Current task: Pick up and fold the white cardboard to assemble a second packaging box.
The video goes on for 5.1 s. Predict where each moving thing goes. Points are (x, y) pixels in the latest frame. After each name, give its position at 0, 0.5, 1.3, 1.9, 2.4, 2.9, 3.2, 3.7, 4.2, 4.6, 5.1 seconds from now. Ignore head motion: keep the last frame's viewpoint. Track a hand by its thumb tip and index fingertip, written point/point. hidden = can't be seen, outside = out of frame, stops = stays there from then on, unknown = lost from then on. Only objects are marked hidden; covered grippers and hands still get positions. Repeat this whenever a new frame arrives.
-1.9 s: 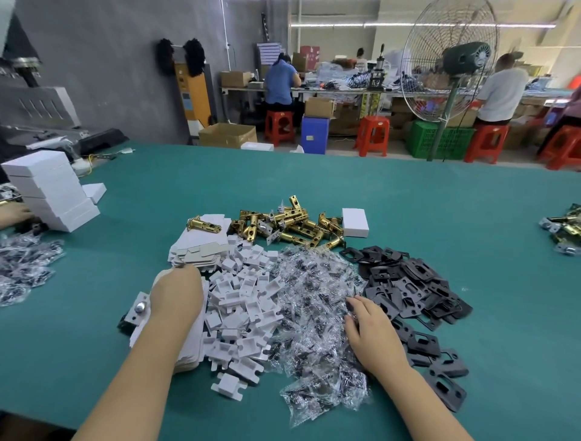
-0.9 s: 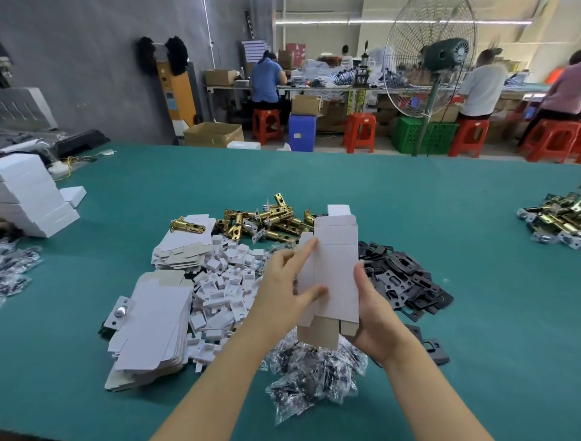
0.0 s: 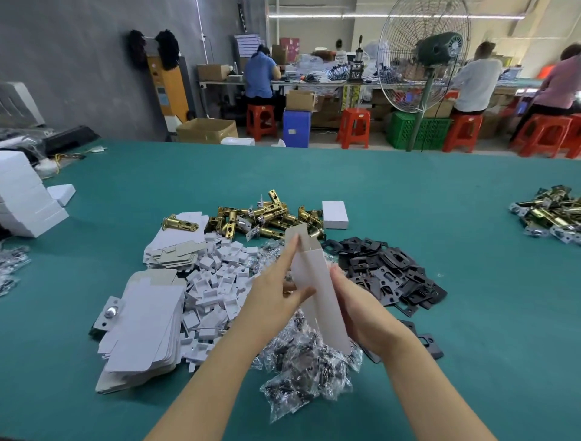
white cardboard box: (318, 291) (320, 292) (319, 298) (327, 299) (328, 305) (324, 301) (318, 298) (319, 300) (315, 313) (318, 318) (322, 324)
left hand: (315, 287)/(296, 231) (314, 282)/(304, 249) (316, 269)/(297, 282) (316, 285)/(320, 249) (328, 278)/(305, 282) (315, 283)/(299, 235) (315, 278)/(292, 240) (312, 281)/(302, 243) (303, 277)/(302, 265) (303, 278)/(298, 255) (299, 271)/(312, 270)
right hand: (324, 265)/(301, 265) (330, 263)/(302, 272) (322, 275)/(305, 265) (337, 264)/(322, 264) (322, 275)/(312, 255) (326, 274)/(323, 264) (323, 272)/(334, 243) (330, 274)/(328, 250) (329, 276)/(321, 263) (329, 275)/(327, 257) (330, 279)/(325, 271)

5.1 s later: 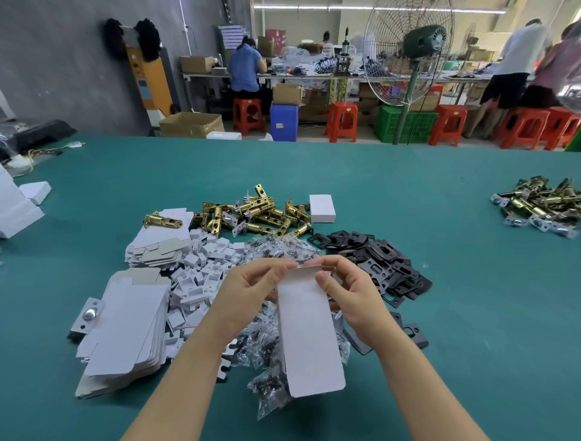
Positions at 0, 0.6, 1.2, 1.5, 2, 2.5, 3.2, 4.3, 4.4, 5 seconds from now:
white cardboard box: (307, 318) (320, 335) (311, 316) (312, 316) (315, 319) (322, 324) (325, 316) (303, 256) (309, 278) (322, 280)
left hand: (283, 266)/(297, 265) (301, 287)/(312, 270) (282, 259)/(297, 250) (281, 260)/(297, 251) (279, 262)/(305, 253) (304, 292)/(309, 257) (278, 272)/(298, 259) (277, 269)/(281, 247) (292, 277)/(306, 270) (305, 289)/(306, 273)
right hand: (315, 273)/(310, 265) (308, 282)/(299, 272) (312, 288)/(303, 266) (315, 279)/(301, 265) (314, 282)/(303, 269) (320, 287)/(306, 276) (325, 280)/(311, 269) (319, 300)/(320, 252) (313, 300)/(322, 241) (317, 278)/(317, 260)

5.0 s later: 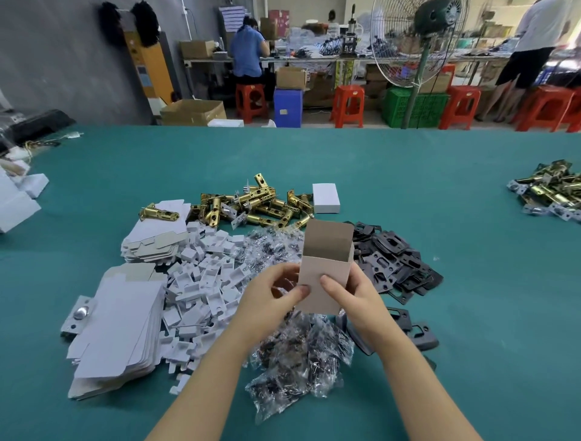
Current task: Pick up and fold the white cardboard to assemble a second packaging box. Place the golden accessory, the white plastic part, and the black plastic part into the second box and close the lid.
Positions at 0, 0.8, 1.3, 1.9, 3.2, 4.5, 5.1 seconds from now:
white cardboard box: (324, 277) (317, 278) (316, 277) (312, 281) (318, 282) (313, 277) (318, 278)
white plastic part: hidden hidden hidden hidden hidden (248, 246) (321, 253)
left hand: (306, 286)/(307, 269) (262, 199)/(262, 182) (257, 187)/(254, 186) (295, 196)/(300, 184) (324, 247)/(327, 243) (252, 243)/(257, 238) (317, 243)/(322, 247)
right hand: (318, 276)/(318, 255) (316, 279)/(321, 260) (317, 278)/(321, 259) (311, 283)/(318, 258) (317, 283)/(323, 257) (317, 290)/(332, 248) (319, 287)/(327, 255)

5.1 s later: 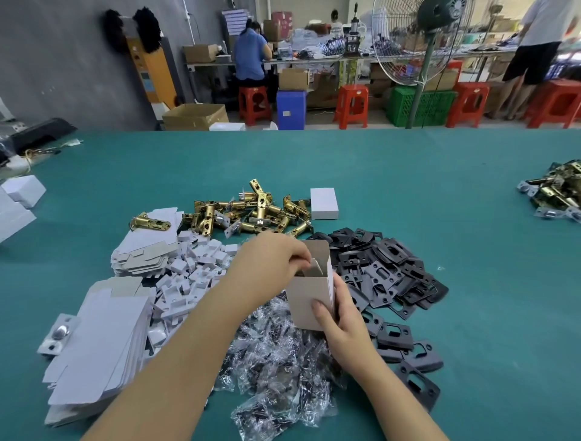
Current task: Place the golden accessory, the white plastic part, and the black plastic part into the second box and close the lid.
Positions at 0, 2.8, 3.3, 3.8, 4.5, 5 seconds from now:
black strike plate: hidden (404, 282) (396, 275) (312, 219) (304, 255) (319, 264)
left hand: (308, 257)/(314, 261) (411, 274)/(416, 271) (397, 272)/(404, 273) (325, 231)/(320, 227) (305, 252)/(306, 239) (313, 247)/(315, 249)

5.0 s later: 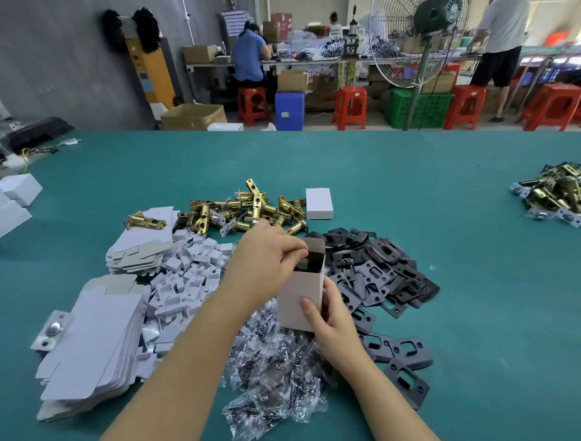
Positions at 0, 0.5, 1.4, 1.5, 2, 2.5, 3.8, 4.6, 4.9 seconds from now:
white cardboard box: (300, 294) (300, 295) (301, 296) (301, 297) (303, 293) (302, 294) (311, 289) (306, 293) (305, 294)
small clear bag of screws: hidden hidden hidden hidden hidden hidden (265, 269) (303, 257) (310, 262)
left hand: (305, 246)/(307, 247) (296, 254)/(305, 261) (294, 253)/(304, 270) (291, 253)/(300, 271) (299, 246)/(308, 253) (292, 243)/(306, 248) (258, 263)/(268, 257) (298, 251)/(305, 238) (310, 248)/(306, 248)
right hand: (300, 297)/(304, 272) (300, 298)/(305, 273) (302, 298)/(305, 273) (301, 298)/(304, 275) (306, 293)/(315, 262) (308, 294)/(310, 269) (314, 290)/(320, 272) (309, 293)/(315, 273) (308, 296)/(312, 274)

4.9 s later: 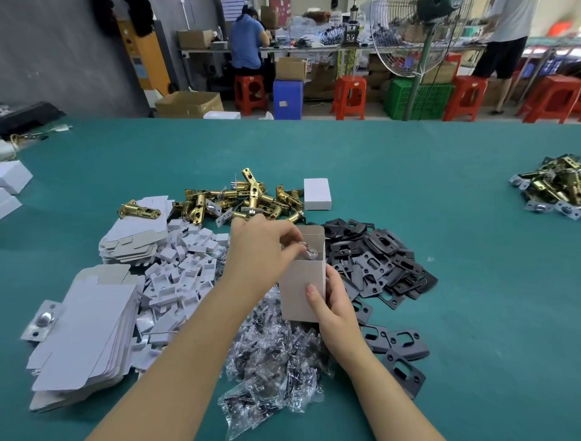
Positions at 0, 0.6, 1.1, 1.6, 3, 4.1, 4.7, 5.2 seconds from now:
white cardboard box: (302, 285) (304, 285) (308, 288) (308, 290) (309, 303) stops
left hand: (308, 238)/(303, 238) (292, 245)/(291, 246) (289, 245)/(298, 242) (301, 255)/(312, 239) (314, 273)/(320, 263) (306, 277)/(320, 261) (305, 268)/(318, 259) (306, 273)/(319, 261)
right hand: (306, 287)/(310, 265) (307, 285)/(314, 258) (314, 286)/(319, 260) (319, 283)/(319, 262) (334, 277)/(330, 266) (322, 284)/(322, 270) (321, 283)/(330, 267) (322, 283)/(325, 274)

